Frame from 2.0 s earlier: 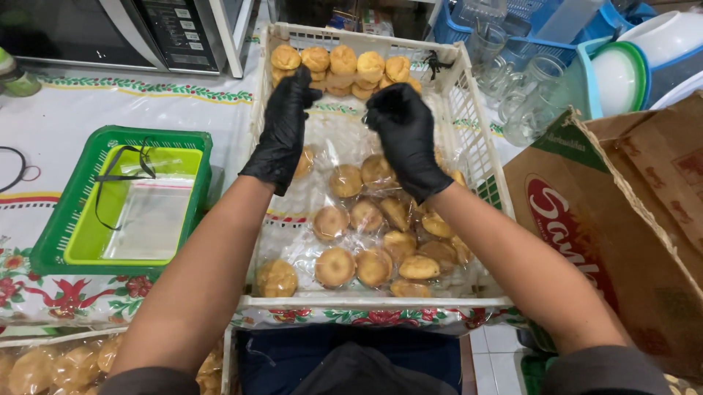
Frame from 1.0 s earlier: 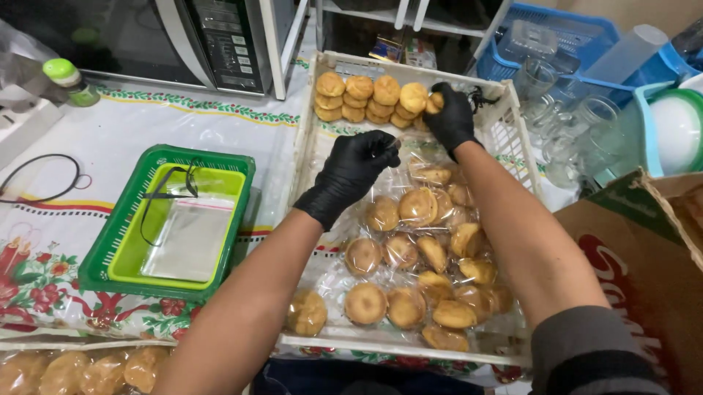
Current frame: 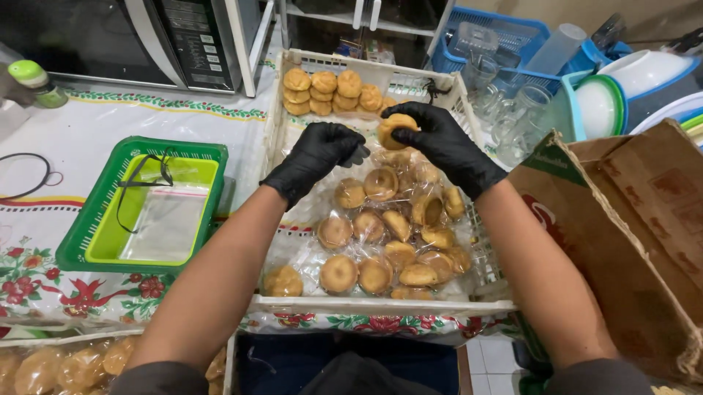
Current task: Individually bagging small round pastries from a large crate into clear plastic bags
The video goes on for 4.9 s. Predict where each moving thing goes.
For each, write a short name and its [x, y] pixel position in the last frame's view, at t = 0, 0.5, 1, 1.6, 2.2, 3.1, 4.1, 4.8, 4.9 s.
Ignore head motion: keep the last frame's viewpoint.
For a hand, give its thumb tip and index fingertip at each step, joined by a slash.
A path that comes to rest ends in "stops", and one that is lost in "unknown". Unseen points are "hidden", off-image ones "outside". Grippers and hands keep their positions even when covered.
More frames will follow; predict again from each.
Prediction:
round golden pastry: [397, 131] [397, 126] [394, 140] [389, 148] [379, 148] [373, 154] [393, 155] stops
clear plastic bag: [368, 165] [370, 176] [376, 177] [376, 176] [373, 172] [369, 149] [388, 153] [391, 154] [394, 155]
left hand: [362, 140]/[365, 138] [374, 149]/[380, 153] [390, 166]/[378, 167] [387, 175]/[386, 151] [390, 168]/[393, 137] [379, 117]/[378, 114] [338, 103]/[345, 111] [201, 47]/[212, 47] [187, 56]/[193, 58]
right hand: [391, 134]/[388, 111] [394, 126]/[396, 109] [387, 140]/[391, 119] [380, 155]/[383, 132] [374, 156]/[383, 137] [380, 139]/[380, 156] [403, 162]/[407, 156] [400, 168]/[413, 145] [401, 169]/[421, 120]

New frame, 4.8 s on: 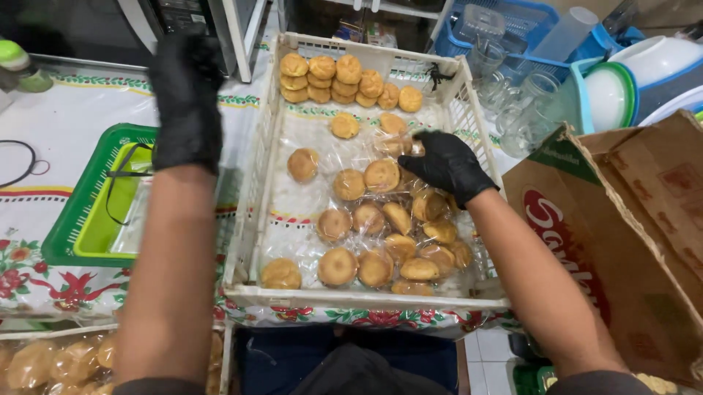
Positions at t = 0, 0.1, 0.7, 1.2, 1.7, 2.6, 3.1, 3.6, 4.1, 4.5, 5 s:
round golden pastry: [344, 125] [344, 125] hidden hidden [366, 125] [406, 150] [405, 151] [417, 144] [424, 114] [412, 133] [409, 133]
clear plastic bag: hidden hidden hidden [182, 216] [176, 213] [162, 210] [142, 209] [284, 50] [384, 164] [385, 176] [391, 175]
left hand: [190, 30]/[201, 30] [174, 39]/[181, 42] [114, 203]/[113, 189] [147, 199]/[138, 205] [161, 205]/[138, 206] [121, 179]/[123, 205] [116, 188]/[101, 205] [246, 74]/[229, 51] [383, 143]/[382, 142] [388, 154]/[387, 151] [398, 159]/[394, 154]
right hand: [401, 160]/[415, 135] [402, 161]/[423, 109] [335, 150]/[312, 133] [339, 138]/[347, 113] [368, 130]/[355, 97] [402, 152]/[398, 127] [403, 153]/[397, 128] [414, 138]/[415, 119] [421, 119]/[437, 95] [405, 134]/[416, 110] [406, 131]/[420, 106]

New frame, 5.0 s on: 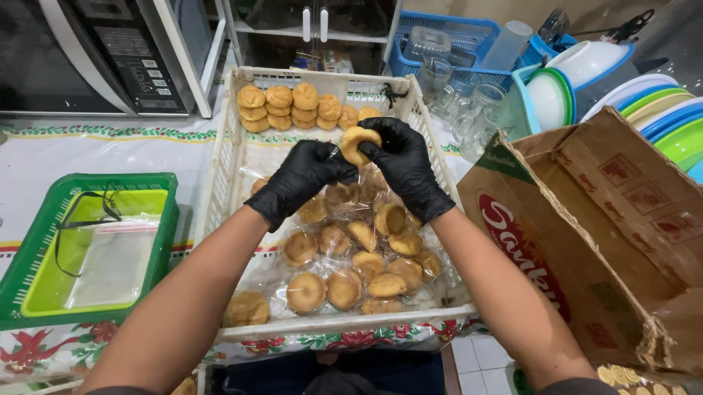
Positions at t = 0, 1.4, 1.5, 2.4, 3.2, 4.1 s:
round golden pastry: [359, 145] [340, 200] [335, 205] [386, 162] hidden hidden
clear plastic bag: [349, 187] [340, 195] [337, 196] [380, 161] hidden hidden
clear plastic bag: hidden hidden hidden hidden [135, 248] [58, 170]
left hand: [353, 170]/[350, 166] [359, 183]/[356, 171] [357, 183]/[354, 170] [267, 95]/[268, 95] [121, 231]/[96, 227] [93, 176]/[34, 160]
right hand: [357, 143]/[367, 119] [356, 181]/[353, 169] [354, 179]/[342, 167] [383, 141]/[384, 140] [365, 166]/[368, 159] [367, 167]/[367, 163]

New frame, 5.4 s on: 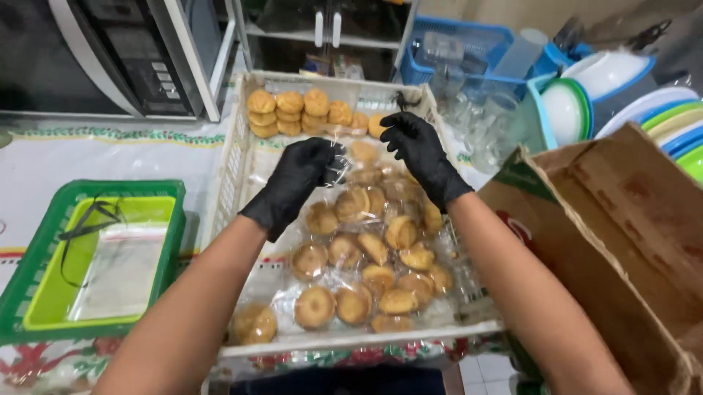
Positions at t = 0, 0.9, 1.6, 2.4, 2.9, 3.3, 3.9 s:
round golden pastry: [362, 151] [378, 105] [380, 157] [373, 177] [360, 181] [351, 213] [378, 147]
clear plastic bag: [349, 154] [340, 152] [363, 201] [366, 204] [360, 204] [351, 211] [376, 146]
left hand: [338, 150]/[343, 149] [329, 139]/[333, 149] [367, 179]/[367, 182] [369, 192]/[363, 179] [369, 192]/[363, 180] [371, 188]/[373, 169] [304, 116]/[318, 113]
right hand: [383, 129]/[380, 121] [391, 91]/[376, 97] [375, 163]/[378, 137] [365, 171]/[367, 169] [359, 190]/[360, 171] [367, 192]/[359, 174] [383, 132]/[390, 127]

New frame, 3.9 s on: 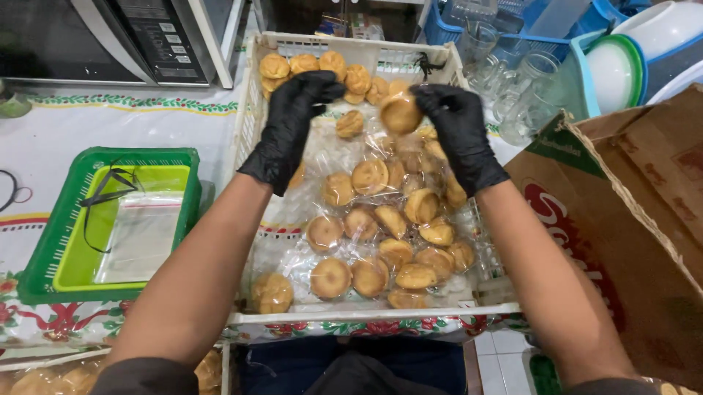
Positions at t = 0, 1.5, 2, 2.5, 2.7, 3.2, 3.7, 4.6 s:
round golden pastry: [401, 113] [435, 134] stops
round golden pastry: [398, 91] [398, 91] [393, 100] [412, 66] [409, 73] [374, 94] [365, 137] [347, 176]
clear plastic bag: [399, 112] [434, 135] stops
clear plastic bag: hidden [291, 106] [304, 118] [321, 115] [324, 115] [353, 156] [351, 168] [346, 177]
left hand: [321, 78]/[337, 74] [283, 81]/[313, 93] [295, 88]/[303, 83] [321, 110]/[320, 97] [318, 102]/[322, 98] [358, 136]/[355, 134] [360, 157]/[352, 153] [368, 162]/[366, 149]
right hand: [407, 96]/[415, 90] [295, 132]/[297, 124] [381, 107]/[388, 97] [417, 47]/[408, 59] [404, 69]/[402, 56] [366, 107]/[378, 74] [366, 153]/[366, 125] [352, 155]/[352, 146]

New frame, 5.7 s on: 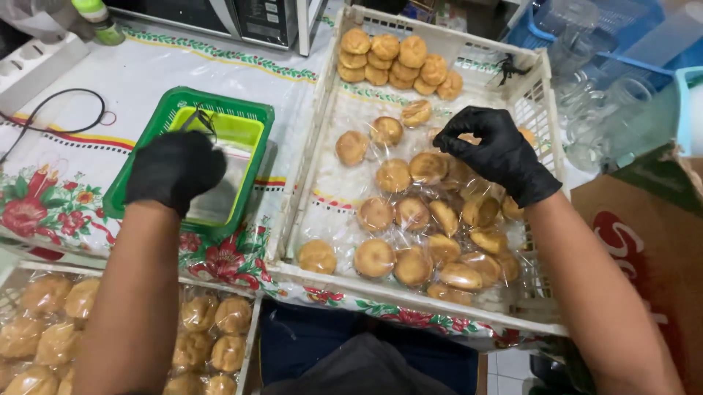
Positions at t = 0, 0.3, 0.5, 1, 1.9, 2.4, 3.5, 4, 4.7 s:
round golden pastry: [449, 86] [449, 86] [449, 86] [449, 86] [448, 89] [469, 82] [456, 116] [440, 141] [427, 142]
clear plastic bag: hidden [223, 178] [220, 173] [205, 158] [393, 133] [408, 125] [429, 150] [432, 163] [429, 146]
left hand: [233, 135]/[211, 132] [226, 140]/[213, 138] [208, 144]/[204, 143] [191, 137]/[187, 124] [392, 109]/[394, 112] [405, 101]/[412, 111] [440, 136]/[432, 140] [453, 158]/[440, 149] [444, 120]/[449, 113]
right hand: [436, 142]/[442, 141] [435, 150]/[438, 145] [437, 152]/[438, 144] [438, 145]/[438, 139] [441, 97]/[451, 79] [471, 71]/[478, 62] [450, 117]/[458, 88] [446, 152]/[443, 130] [440, 123]/[459, 79]

